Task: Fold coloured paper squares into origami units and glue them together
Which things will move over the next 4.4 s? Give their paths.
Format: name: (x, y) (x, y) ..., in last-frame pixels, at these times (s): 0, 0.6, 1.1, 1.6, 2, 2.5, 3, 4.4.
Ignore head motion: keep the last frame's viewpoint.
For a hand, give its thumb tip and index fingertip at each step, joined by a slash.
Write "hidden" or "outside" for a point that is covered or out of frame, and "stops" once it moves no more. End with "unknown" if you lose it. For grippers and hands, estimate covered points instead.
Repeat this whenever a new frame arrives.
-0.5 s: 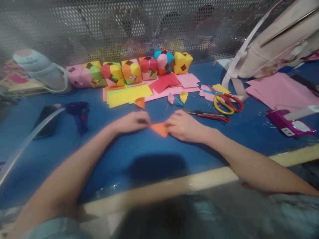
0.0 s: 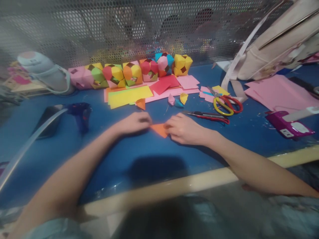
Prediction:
left hand: (150, 125)/(150, 127) (146, 124)/(148, 124) (162, 134)/(161, 136) (157, 134)/(153, 137) (158, 132)/(163, 131) (149, 138)/(154, 135) (151, 141)/(156, 138) (155, 126)/(158, 122)
right hand: (168, 134)/(170, 134) (170, 134)/(169, 135) (167, 135)/(167, 135) (178, 126)/(179, 131) (162, 133)/(154, 121) (158, 147)/(157, 123) (159, 146)/(157, 124) (171, 127)/(163, 112)

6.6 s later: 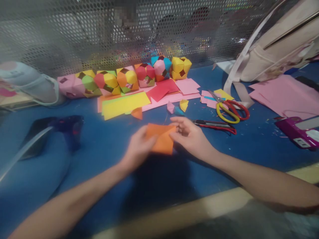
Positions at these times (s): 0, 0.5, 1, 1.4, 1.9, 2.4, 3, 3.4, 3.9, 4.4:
orange paper square: (161, 139) (163, 141) (161, 137) (163, 140) (168, 147) (161, 141) (158, 137) (157, 138) (160, 138) (166, 145)
left hand: (157, 136)/(158, 129) (159, 141)/(159, 134) (157, 138)/(156, 130) (155, 137)/(160, 133) (164, 143)/(170, 144) (157, 136)/(160, 141) (153, 132)/(156, 136) (153, 132)/(156, 136) (157, 133)/(158, 135) (163, 138)/(166, 139)
right hand: (171, 134)/(169, 122) (172, 132)/(171, 123) (174, 125)/(170, 127) (170, 134)/(169, 136) (170, 140)/(164, 133) (174, 128)/(170, 131) (177, 115)/(184, 127) (176, 120)/(182, 128) (177, 124)/(176, 130) (168, 137)/(166, 139)

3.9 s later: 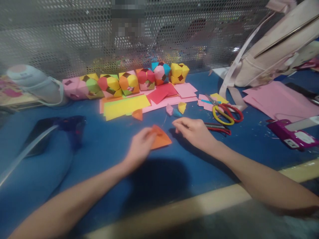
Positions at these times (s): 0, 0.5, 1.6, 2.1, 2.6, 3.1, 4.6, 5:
orange paper square: (159, 137) (165, 145) (164, 146) (163, 146) (161, 148) (163, 144) (163, 144) (163, 146)
left hand: (156, 133)/(158, 135) (162, 138)/(165, 139) (163, 140)/(162, 144) (162, 140)/(164, 142) (163, 140)/(165, 142) (162, 139)/(163, 135) (162, 138)/(163, 141) (164, 139)/(165, 142)
right hand: (175, 124)/(175, 130) (167, 136)/(165, 138) (166, 139)/(166, 141) (169, 139)/(160, 142) (169, 142)/(161, 142) (167, 137)/(167, 140) stops

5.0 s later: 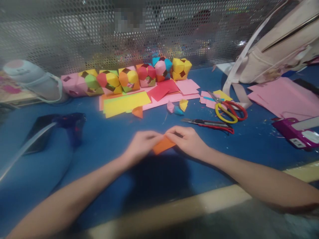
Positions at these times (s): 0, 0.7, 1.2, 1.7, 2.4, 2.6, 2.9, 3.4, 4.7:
orange paper square: (163, 145) (164, 145) (164, 147) (163, 144) (156, 133) (158, 135) (166, 140) stops
left hand: (164, 137)/(165, 141) (164, 139)/(165, 143) (164, 140)/(165, 142) (162, 138)/(165, 137) (154, 133)/(153, 127) (157, 135)/(157, 130) (161, 139)/(159, 138) (164, 138)/(161, 139) (162, 135)/(163, 141)
right hand: (168, 134)/(166, 139) (167, 134)/(166, 140) (166, 137)/(166, 141) (166, 138)/(165, 139) (180, 125)/(177, 129) (172, 128)/(168, 126) (168, 135)/(167, 136) (167, 134)/(171, 137) (169, 133)/(171, 135)

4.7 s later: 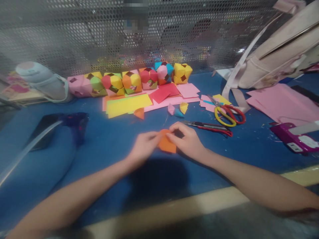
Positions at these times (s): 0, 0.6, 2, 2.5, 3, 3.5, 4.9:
right hand: (169, 134)/(171, 136) (167, 135)/(168, 136) (167, 135)/(168, 142) (168, 134)/(169, 141) (167, 137)/(168, 142) (167, 137)/(167, 141) (165, 134)/(164, 135)

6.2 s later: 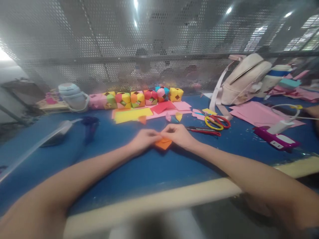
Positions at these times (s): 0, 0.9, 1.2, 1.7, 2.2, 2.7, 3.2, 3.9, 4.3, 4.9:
orange paper square: (163, 143) (164, 142) (163, 137) (163, 136) (161, 134) (161, 136) (160, 136) (158, 134) (160, 139) (161, 135)
left hand: (162, 138)/(161, 140) (159, 136)/(158, 138) (156, 135)/(155, 136) (156, 134)/(155, 135) (153, 133)/(152, 133) (158, 137)/(159, 134) unknown
right hand: (161, 134)/(162, 135) (163, 135)/(161, 138) (167, 127)/(166, 128) (194, 114)/(194, 116) (173, 116)/(175, 126) (165, 132)/(162, 134) (174, 117)/(177, 124) (166, 125)/(166, 124) (164, 132)/(164, 135) (166, 124)/(164, 131)

